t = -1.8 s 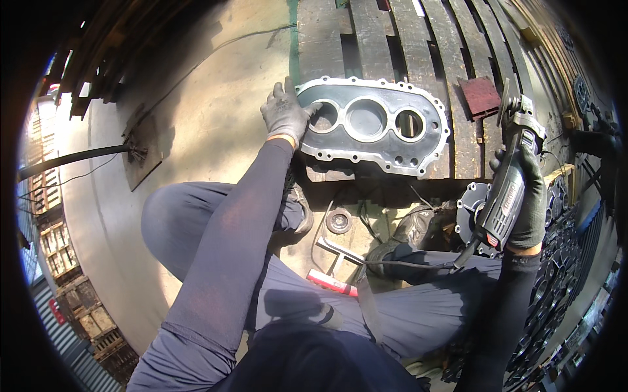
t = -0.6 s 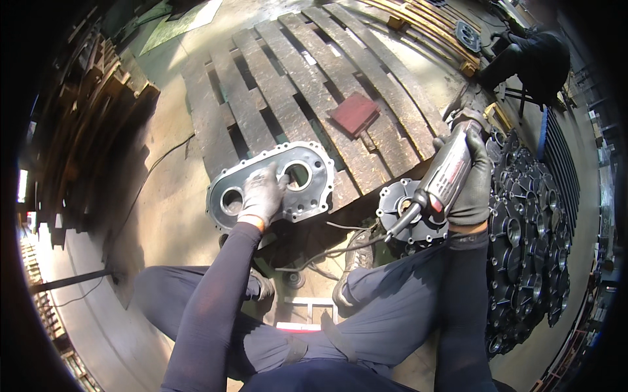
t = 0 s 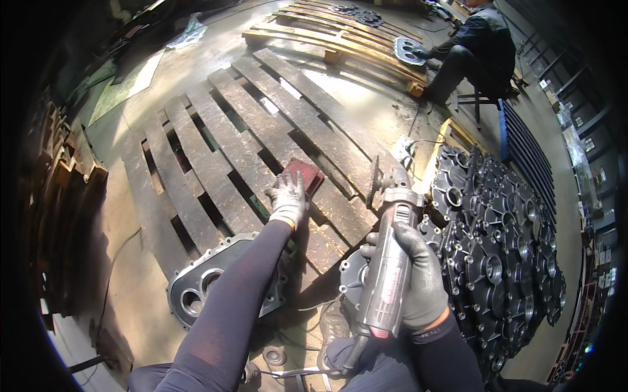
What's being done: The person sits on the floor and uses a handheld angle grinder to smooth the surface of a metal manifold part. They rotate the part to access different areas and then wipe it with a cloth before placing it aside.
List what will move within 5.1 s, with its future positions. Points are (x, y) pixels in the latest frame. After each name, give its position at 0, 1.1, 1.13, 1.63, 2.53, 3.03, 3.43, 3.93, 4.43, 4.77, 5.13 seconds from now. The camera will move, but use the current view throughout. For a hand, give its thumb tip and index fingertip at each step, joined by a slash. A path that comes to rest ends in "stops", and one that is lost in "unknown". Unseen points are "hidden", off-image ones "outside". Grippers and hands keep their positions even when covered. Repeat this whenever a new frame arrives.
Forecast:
angle grinder: (392, 250) (352, 265) (350, 265) (337, 266) (328, 266) (314, 275) (285, 268) (301, 264) (315, 277) (321, 270) (320, 277)
oval metal housing cover: (226, 282) (226, 282) (226, 282) (226, 282) (226, 282) (226, 282) (226, 282) (226, 282) (215, 280) (210, 275) (204, 266)
dark red abrasive pad: (302, 178) (241, 247) (246, 250) (233, 245) (169, 263) (189, 289) (177, 294) (163, 300) (152, 305) stops
left hand: (302, 201)/(291, 170) (235, 261)/(240, 245) (238, 265)/(246, 251) (234, 257)/(238, 242) (174, 273)/(177, 262) (183, 297)/(186, 289) (162, 257)/(164, 253) (148, 281)/(147, 280) (231, 312)/(218, 287) (213, 300)/(212, 280) (190, 283)/(193, 260)
right hand: (398, 221)/(373, 233) (346, 224)/(334, 219) (344, 223)/(333, 219) (333, 228)/(326, 217) (311, 236)/(316, 222) (298, 243)/(298, 236) (273, 240)/(282, 237) (282, 239)/(287, 233) (296, 251)/(295, 246) (306, 245)/(302, 244) (306, 251)/(303, 245)

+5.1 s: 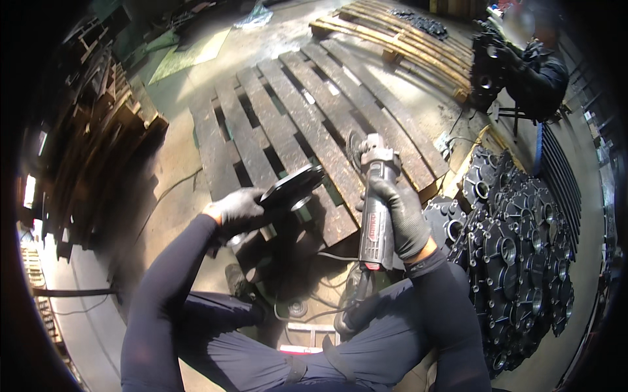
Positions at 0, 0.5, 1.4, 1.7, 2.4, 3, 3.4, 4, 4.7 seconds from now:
angle grinder: (378, 204) (378, 197) (359, 188) (363, 192) (364, 186) (357, 181) (361, 185) (348, 187) (361, 216)
oval metal housing cover: (272, 203) (254, 198) (247, 206) (250, 195) (242, 145) (233, 128) (217, 95) (220, 100) (220, 100)
left hand: (257, 212)/(263, 196) (236, 196)/(232, 179) (236, 188)/(228, 192) (246, 180)/(236, 181) (238, 145)/(234, 141) (231, 122)/(228, 118) (224, 81)/(224, 74) (225, 141)/(220, 127) (286, 210)/(290, 206)
right hand: (374, 177)/(369, 181) (376, 172)/(374, 178) (358, 162)/(356, 173) (360, 166)/(356, 177) (362, 164)/(361, 172) (354, 161)/(357, 169) (362, 165)/(364, 178) (342, 169)/(344, 175) (362, 193)/(359, 192)

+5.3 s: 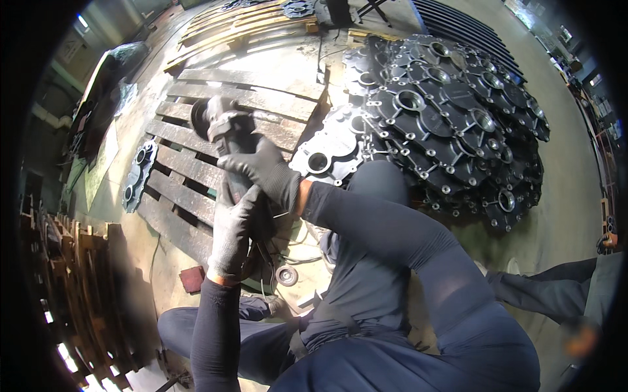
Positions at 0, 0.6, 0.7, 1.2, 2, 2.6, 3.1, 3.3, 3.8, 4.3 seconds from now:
angle grinder: (238, 176) (185, 229) (182, 235) (189, 238) (147, 234) (157, 246) (147, 265) (146, 271) (153, 268) (149, 267)
oval metal housing cover: (435, 115) (437, 115) (433, 115) (433, 120) (438, 99) (274, 114) (206, 193) (224, 197) (228, 204) (243, 192)
left hand: (256, 185)/(251, 172) (190, 244)/(195, 237) (187, 247)/(193, 240) (192, 250)/(199, 245) (141, 232)/(155, 227) (146, 243)/(162, 242) (138, 260)/(154, 257) (136, 266)/(153, 263) (145, 265)/(162, 262) (142, 262)/(160, 264)
right hand: (223, 162)/(235, 148) (457, 134)/(477, 109) (452, 140)/(471, 109) (450, 139)/(464, 118) (440, 89)/(453, 86) (278, 111)/(290, 98) (222, 214)/(219, 196) (248, 227)/(239, 208) (213, 220)/(211, 207) (210, 211)/(213, 205)

